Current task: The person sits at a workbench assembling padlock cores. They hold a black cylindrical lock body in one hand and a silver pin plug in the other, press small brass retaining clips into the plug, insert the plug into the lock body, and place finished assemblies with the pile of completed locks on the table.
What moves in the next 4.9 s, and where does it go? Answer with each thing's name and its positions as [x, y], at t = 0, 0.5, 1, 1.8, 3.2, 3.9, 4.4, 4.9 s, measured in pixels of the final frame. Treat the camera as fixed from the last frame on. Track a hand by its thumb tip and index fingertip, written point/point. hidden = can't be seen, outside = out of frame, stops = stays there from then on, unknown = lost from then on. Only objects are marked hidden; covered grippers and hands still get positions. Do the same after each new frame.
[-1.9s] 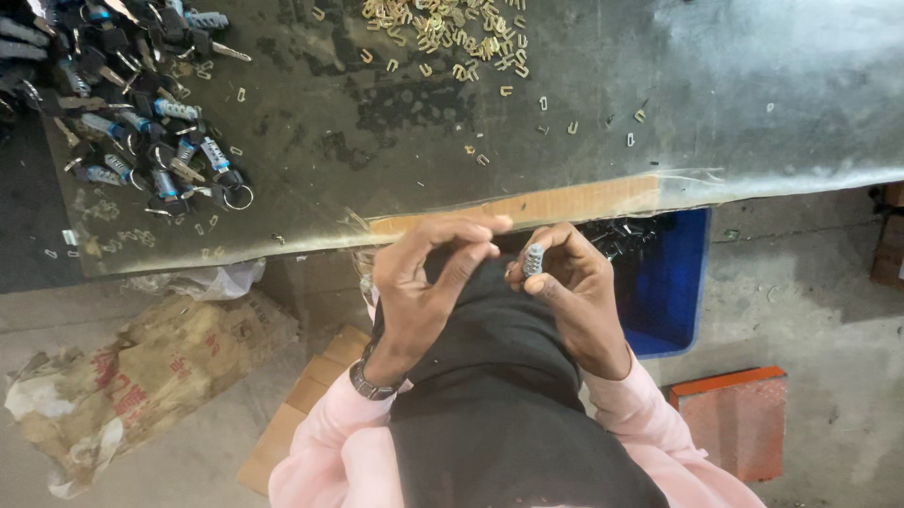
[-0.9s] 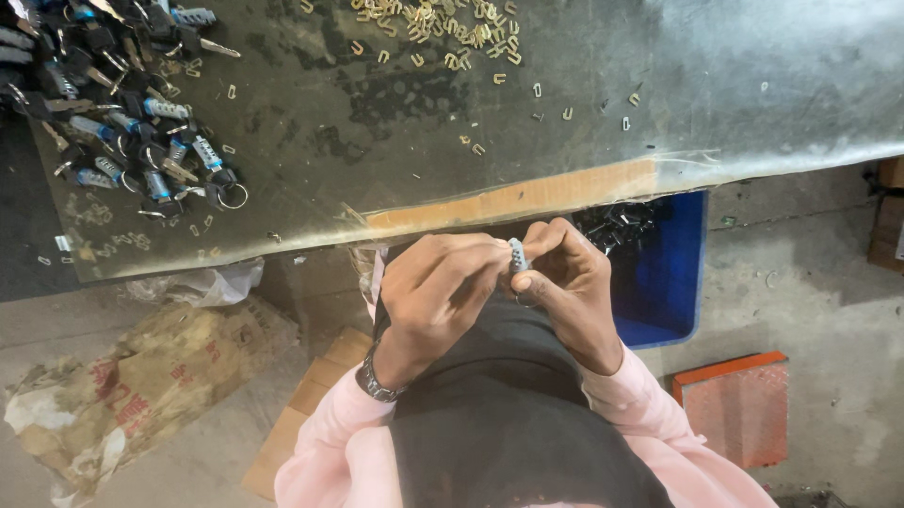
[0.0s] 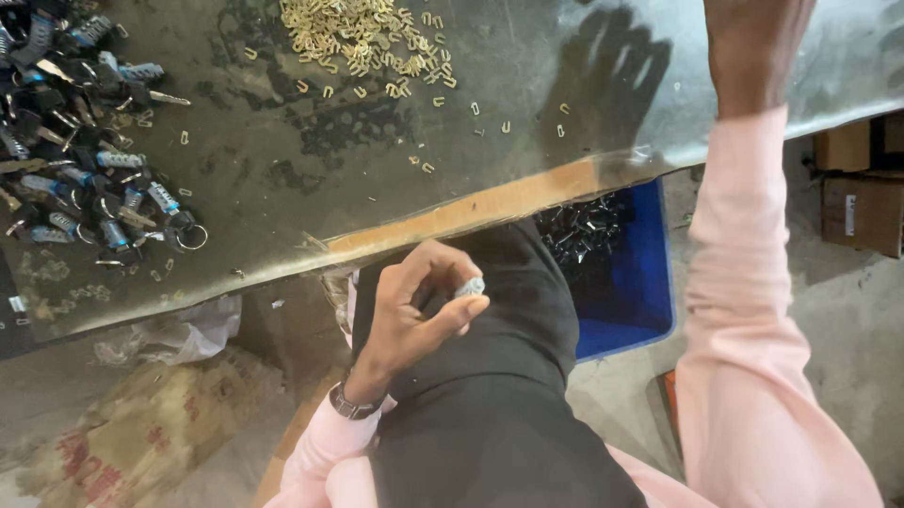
silver and blue lock plug with keys: [470, 288] [456, 260] [471, 269] [491, 273] [385, 188] [389, 177] [337, 196] [413, 221]
black cylindrical lock body: hidden hidden [524, 252] [520, 272] [435, 171] [438, 175] stops
left hand: [481, 300]/[472, 276] [436, 277]/[463, 244] [458, 271]/[469, 273] [468, 290]/[472, 273] [364, 192]/[374, 209] [369, 182]/[384, 200] [316, 207]/[341, 215] [392, 235]/[409, 237]

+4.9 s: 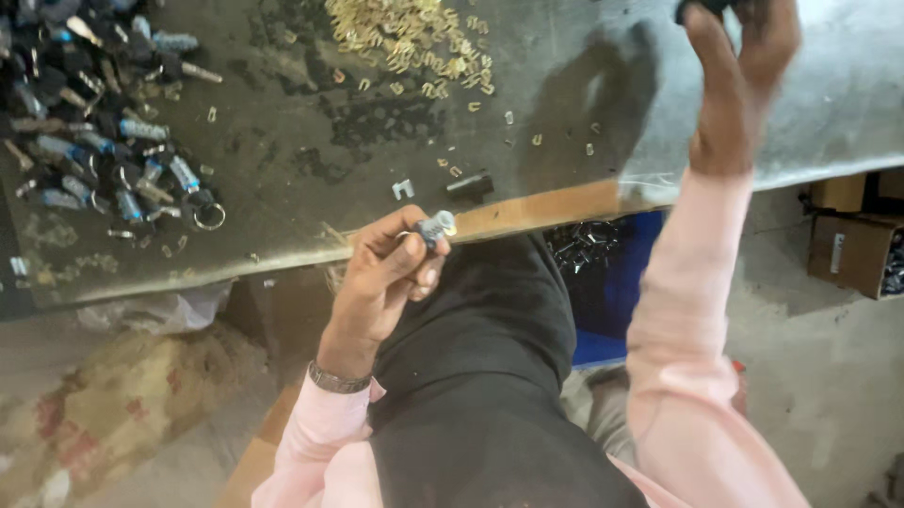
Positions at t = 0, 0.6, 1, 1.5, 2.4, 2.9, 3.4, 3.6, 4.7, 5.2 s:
silver and blue lock plug with keys: [436, 227] [487, 268] [492, 268] [491, 262] [495, 271] [512, 285] hidden hidden hidden hidden
silver and blue lock plug with keys: [185, 174] [185, 174] [185, 174] [185, 174] [185, 174] [185, 174] [185, 174] [185, 174] [536, 291] [535, 246]
black cylindrical lock body: [470, 186] [470, 186] [470, 186] [470, 186] [470, 186] [470, 186] [470, 186] [470, 186] [475, 183] [464, 119]
black cylindrical lock body: [710, 7] [545, 250] [540, 271] [527, 267] [541, 274] [541, 285] [596, 288] hidden hidden hidden
left hand: [415, 239]/[430, 243] [466, 268]/[478, 276] [470, 270]/[482, 276] [470, 266]/[484, 280] [477, 274]/[489, 287] [484, 302]/[485, 295] [493, 291]/[478, 255] [210, 193]/[178, 177] [475, 198]/[468, 166] [470, 244]/[448, 179]
right hand: [696, 46]/[732, 7] [560, 260]/[549, 233] [558, 257]/[546, 245] [544, 261]/[550, 245] [570, 245]/[562, 247] [549, 253]/[546, 262] [622, 260]/[611, 268] [657, 241]/[672, 249] [519, 294]/[505, 276] [539, 256]/[517, 244]

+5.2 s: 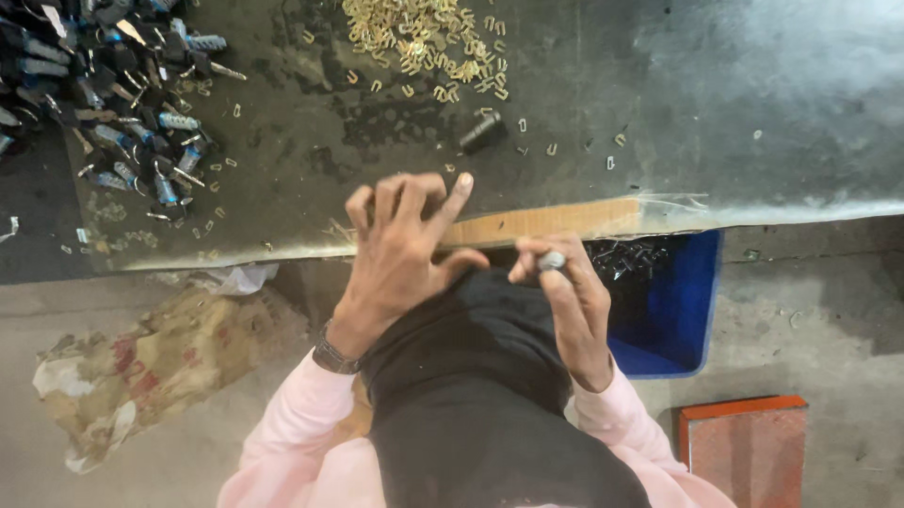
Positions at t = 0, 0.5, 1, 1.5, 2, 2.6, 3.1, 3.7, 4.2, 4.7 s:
silver and blue lock plug with keys: [551, 261] [529, 260] [518, 281] [512, 275] [503, 283] [482, 312] [402, 259] [422, 248] [356, 186] [353, 179]
black cylindrical lock body: [482, 134] [482, 134] [482, 134] [482, 134] [482, 134] [482, 134] [466, 131] [532, 261] [464, 204] [511, 238]
left hand: [478, 254]/[459, 187] [460, 276]/[455, 261] [471, 274]/[471, 260] [470, 275]/[467, 261] [483, 285]/[471, 274] [479, 319]/[481, 289] [399, 265]/[410, 244] [408, 263]/[428, 259] [347, 197]/[334, 174] [427, 207]/[405, 185]
right hand: [550, 275]/[529, 259] [532, 273]/[530, 254] [514, 293]/[518, 267] [519, 292]/[512, 273] [509, 300]/[515, 284] [507, 310]/[508, 295] [493, 147]/[465, 113] [525, 274]/[535, 240] [459, 218]/[456, 184] [482, 241]/[517, 218]

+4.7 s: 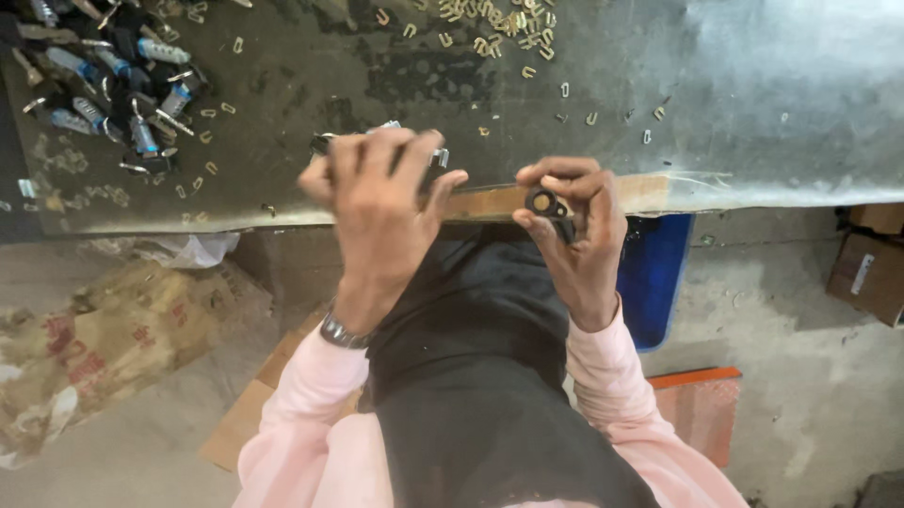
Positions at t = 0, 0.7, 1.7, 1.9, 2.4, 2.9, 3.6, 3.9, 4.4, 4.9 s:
silver and blue lock plug with keys: [386, 128] [386, 128] [386, 128] [386, 128] [386, 128] [386, 128] [386, 128] [382, 127] [433, 205] [514, 249]
black cylindrical lock body: [548, 207] [547, 227] [548, 231] [537, 229] [548, 233] [546, 233] [554, 225] [528, 234] [534, 227] [564, 236]
small silver H-shaped clip: [441, 158] [480, 222] [522, 228] [511, 230] [519, 236] hidden hidden hidden hidden hidden
left hand: [455, 171]/[434, 146] [473, 219]/[482, 202] [529, 242]/[516, 217] [506, 226]/[502, 209] [518, 249]/[527, 213] [510, 255]/[538, 207] [392, 173]/[371, 128] [361, 162]/[347, 128] [401, 231]/[409, 197] [488, 264]/[499, 278]
right hand: [513, 210]/[552, 187] [511, 245]/[553, 212] [516, 239]/[550, 215] [513, 245]/[550, 217] [524, 252]/[549, 215] [527, 239]/[546, 216] [538, 238]/[558, 210] [513, 243]/[537, 220] [488, 246]/[503, 197] [522, 245]/[525, 228]

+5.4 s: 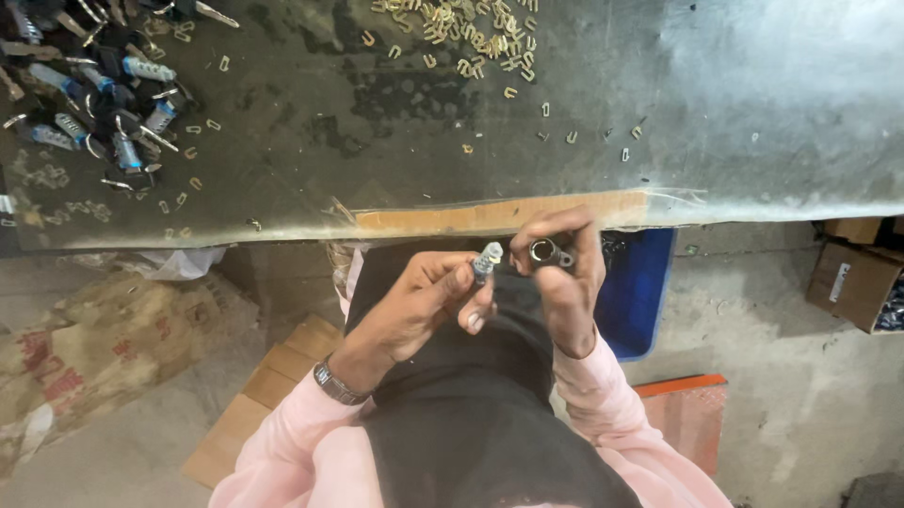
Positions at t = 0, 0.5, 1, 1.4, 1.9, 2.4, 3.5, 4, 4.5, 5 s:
silver and blue lock plug with keys: [486, 260] [502, 275] [508, 282] [507, 283] [517, 272] [402, 149] [403, 155] [354, 157] [348, 163] [345, 167]
black cylindrical lock body: [547, 253] [549, 274] [527, 278] [518, 281] [531, 273] [476, 151] hidden hidden [463, 169] [463, 169]
small silver H-shaped clip: hidden hidden hidden hidden hidden [412, 147] [443, 195] [411, 176] stops
left hand: [463, 272]/[484, 300] [483, 277]/[483, 291] [488, 300]/[493, 285] [492, 293]/[497, 287] [503, 281]/[494, 273] [382, 159]/[381, 171] [370, 166]/[391, 203] [323, 169]/[354, 205] [321, 176]/[351, 212] [318, 180]/[350, 216]
right hand: [541, 267]/[543, 231] [582, 255]/[562, 261] [542, 257]/[537, 274] [525, 254]/[529, 275] [543, 239]/[537, 264] [465, 156]/[468, 133] [437, 208]/[442, 183] [441, 183]/[448, 159] [721, 17]/outside unknown

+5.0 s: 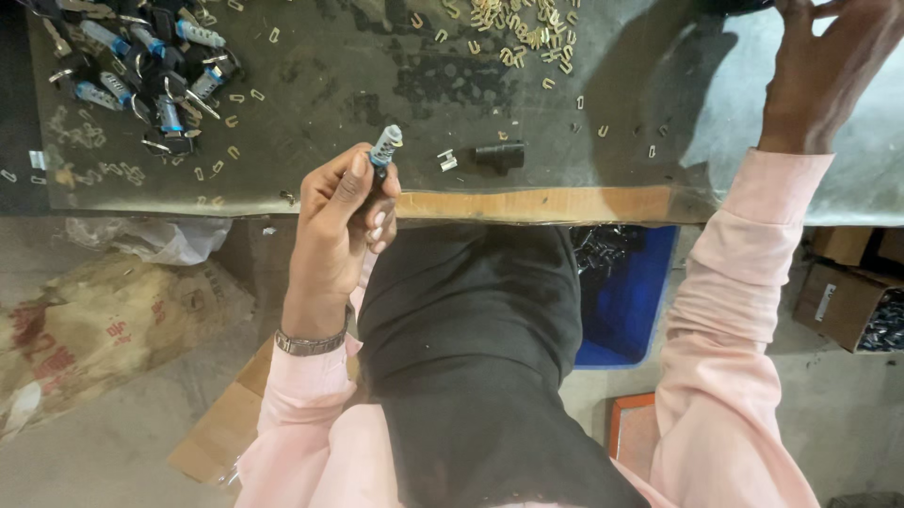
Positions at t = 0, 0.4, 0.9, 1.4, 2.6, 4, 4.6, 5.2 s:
silver and blue lock plug with keys: [386, 145] [424, 165] [529, 233] hidden hidden hidden hidden hidden
black cylindrical lock body: [499, 154] [499, 154] [499, 154] [499, 154] [515, 168] [577, 211] [581, 211] [588, 213]
black cylindrical lock body: hidden [758, 86] [615, 226] [553, 270] hidden hidden hidden hidden
black cylindrical lock body: hidden [833, 74] [799, 79] stops
left hand: [361, 155]/[386, 194] [396, 172]/[417, 212] [504, 232]/[514, 250] [533, 274]/[533, 270] [437, 207]/[429, 195] [532, 501]/[571, 453] [556, 481]/[553, 438] [579, 504]/[596, 450]

